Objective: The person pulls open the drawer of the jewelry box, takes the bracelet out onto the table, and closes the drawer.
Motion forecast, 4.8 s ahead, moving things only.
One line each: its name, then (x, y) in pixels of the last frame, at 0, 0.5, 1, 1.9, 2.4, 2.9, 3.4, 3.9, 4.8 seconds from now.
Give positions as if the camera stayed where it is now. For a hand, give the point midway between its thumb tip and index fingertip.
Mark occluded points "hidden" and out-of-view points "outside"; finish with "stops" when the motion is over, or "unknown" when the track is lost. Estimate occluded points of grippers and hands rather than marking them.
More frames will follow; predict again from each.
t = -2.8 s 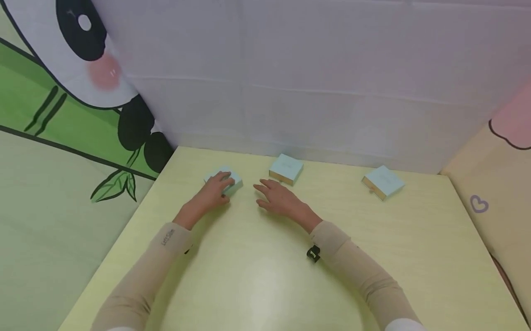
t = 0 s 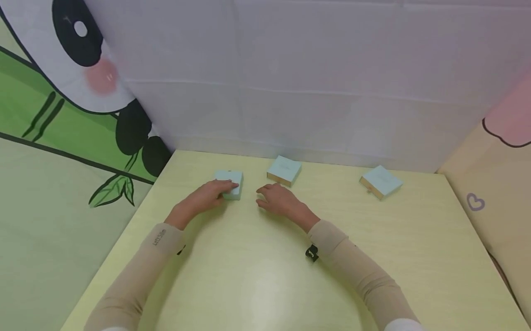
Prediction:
left hand: (222, 191) (227, 181) (229, 181) (228, 186) (225, 191) (219, 192) (220, 192) (226, 189) (219, 187)
right hand: (250, 196) (250, 194) (250, 194) (252, 194) (251, 194) (251, 195) (247, 195) (236, 188) (233, 186)

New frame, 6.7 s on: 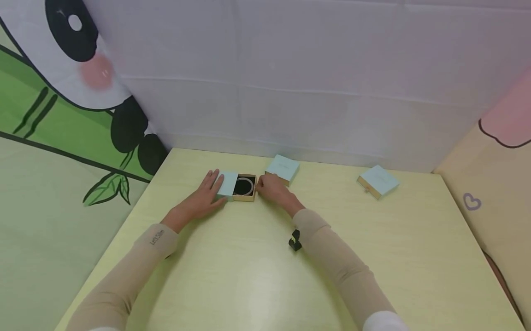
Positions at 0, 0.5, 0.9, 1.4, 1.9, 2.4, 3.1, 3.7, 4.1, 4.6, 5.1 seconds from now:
silver bangle bracelet: (244, 187) (244, 187) (244, 187) (246, 187) (246, 185) (247, 185) (242, 187) (236, 202) (233, 211) (234, 219) (235, 219)
right hand: (254, 187) (257, 188) (258, 188) (239, 182) (233, 188) (233, 187) (229, 192) (222, 207) (220, 213) (221, 223) (221, 222)

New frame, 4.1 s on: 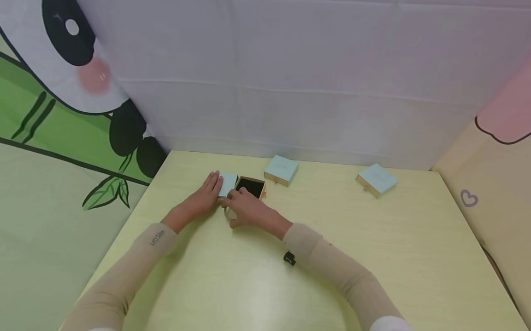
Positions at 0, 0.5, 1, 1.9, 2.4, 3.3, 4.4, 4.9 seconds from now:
right hand: (220, 214) (222, 223) (222, 223) (254, 192) (248, 188) (240, 186) (228, 186) (231, 187)

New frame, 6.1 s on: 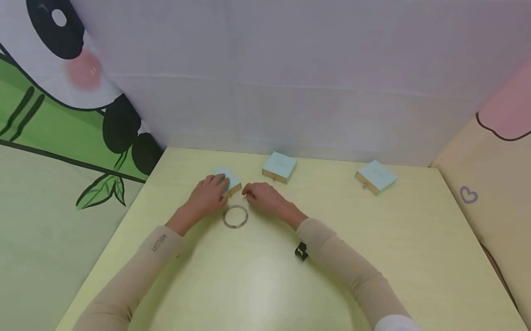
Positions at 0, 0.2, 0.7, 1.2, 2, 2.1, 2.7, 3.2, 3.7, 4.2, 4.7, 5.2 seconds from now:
silver bangle bracelet: (235, 216) (236, 216) (228, 209) (219, 203) stops
left hand: (220, 188) (223, 194) (222, 192) (216, 187) (222, 187) (227, 188) (267, 183) (275, 179) (276, 170) (281, 168) (280, 170) (279, 173)
right hand: (239, 194) (240, 194) (243, 193) (247, 194) (258, 194) (261, 194) (287, 191) (296, 189) stops

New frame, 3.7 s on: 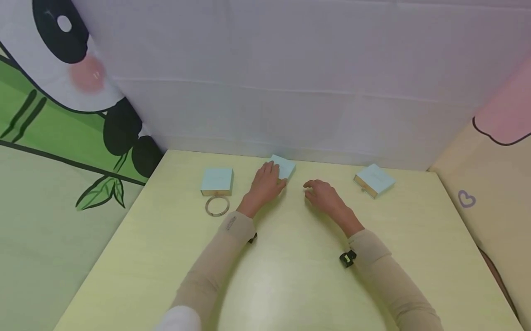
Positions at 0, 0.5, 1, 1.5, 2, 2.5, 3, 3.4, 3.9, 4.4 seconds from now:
left hand: (274, 173) (280, 171) (278, 173) (277, 176) (276, 178) (270, 181) (276, 180) (280, 175) (279, 179) (269, 183)

